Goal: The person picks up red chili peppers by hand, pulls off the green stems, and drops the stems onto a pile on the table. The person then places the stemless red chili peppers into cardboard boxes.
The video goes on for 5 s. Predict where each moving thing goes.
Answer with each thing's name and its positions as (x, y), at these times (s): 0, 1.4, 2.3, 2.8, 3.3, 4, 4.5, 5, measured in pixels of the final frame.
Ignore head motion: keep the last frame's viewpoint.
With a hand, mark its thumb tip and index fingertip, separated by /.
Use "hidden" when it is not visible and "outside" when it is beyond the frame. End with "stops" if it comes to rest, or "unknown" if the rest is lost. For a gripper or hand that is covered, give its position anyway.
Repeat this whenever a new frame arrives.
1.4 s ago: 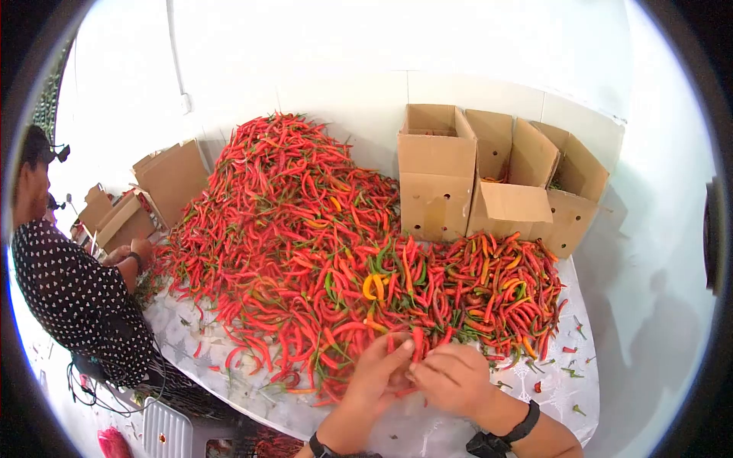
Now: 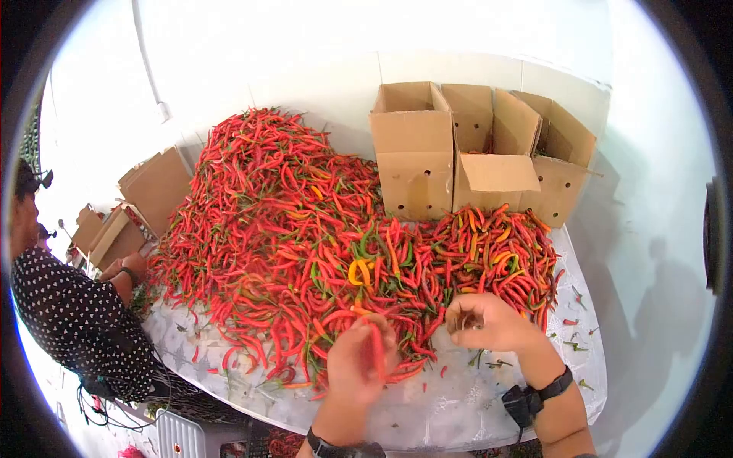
bunch of red chili peppers: (373, 349) (402, 352) (380, 342) (385, 347) (393, 351) (366, 349) (383, 346) (401, 355)
left hand: (365, 325)/(382, 322) (427, 347)/(425, 339) (401, 331)/(392, 325) (411, 338)/(409, 333) (423, 346)/(422, 343) (357, 320)/(373, 317) (408, 331)/(402, 328) (432, 363)/(424, 351)
right hand: (451, 338)/(452, 330) (429, 335)/(432, 336) (425, 346)/(430, 335) (425, 341)/(425, 334) (425, 335)/(423, 340) (434, 333)/(448, 328) (425, 345)/(424, 346) (419, 346)/(425, 340)

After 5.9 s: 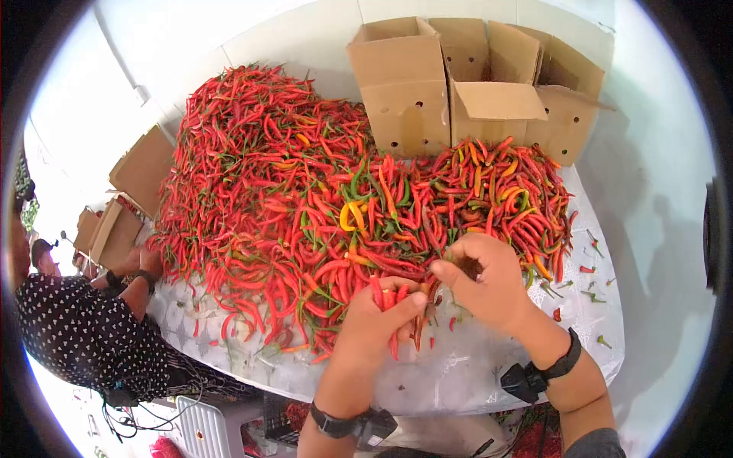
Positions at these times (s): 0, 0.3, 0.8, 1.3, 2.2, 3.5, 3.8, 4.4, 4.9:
bunch of red chili peppers: (392, 307) (390, 303) (356, 315) (347, 308) (369, 300) (363, 296) (367, 297) (341, 308) (352, 303)
brownish-red chili pepper: (421, 318) (419, 314) (523, 168) hidden hidden hidden hidden hidden hidden
left hand: (422, 294)/(422, 289) (420, 292)/(416, 284) (328, 266)/(350, 260) (315, 266)/(324, 257) (397, 286)/(401, 279) (395, 286)/(390, 279) (397, 284)/(395, 283) (331, 277)/(334, 268) (361, 275)/(365, 273)
right hand: (437, 270)/(450, 272) (429, 299)/(420, 285) (523, 183)/(533, 174) (442, 257)/(447, 244) (417, 306)/(426, 298) (410, 310)/(420, 293) (410, 308)/(418, 299) (444, 349)/(458, 337) (423, 270)/(427, 261)

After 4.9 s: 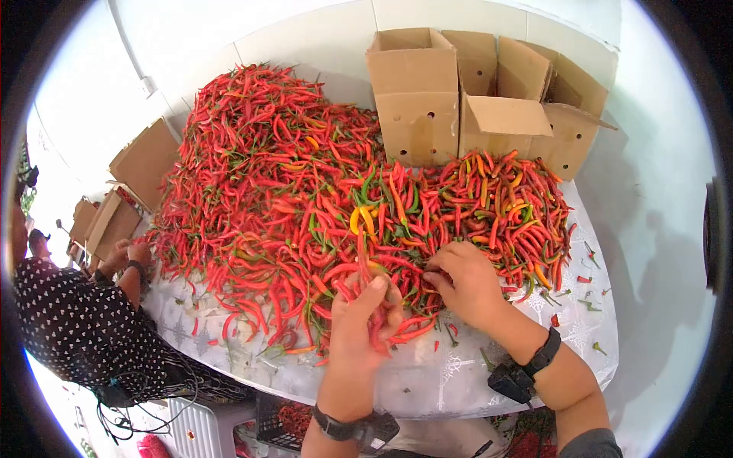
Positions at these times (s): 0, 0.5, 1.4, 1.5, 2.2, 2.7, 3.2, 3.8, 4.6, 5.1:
bunch of red chili peppers: (366, 305) (385, 295) (407, 306) (401, 305) (371, 304) (385, 301) (380, 301) (370, 310) (351, 314) (382, 302)
left hand: (377, 277)/(380, 276) (410, 286)/(402, 283) (440, 313)/(432, 301) (430, 302)/(425, 294) (384, 282)/(380, 279) (414, 290)/(403, 282) (411, 292)/(400, 284) (383, 282)/(375, 280) (341, 278)/(340, 274) (406, 287)/(398, 278)
right hand: (431, 276)/(436, 267) (421, 329)/(428, 320) (447, 272)/(445, 292) (451, 271)/(451, 294) (435, 294)/(429, 284) (425, 309)/(429, 296) (423, 308)/(421, 302) (433, 314)/(434, 308) (432, 320)/(421, 306) (419, 309)/(422, 304)

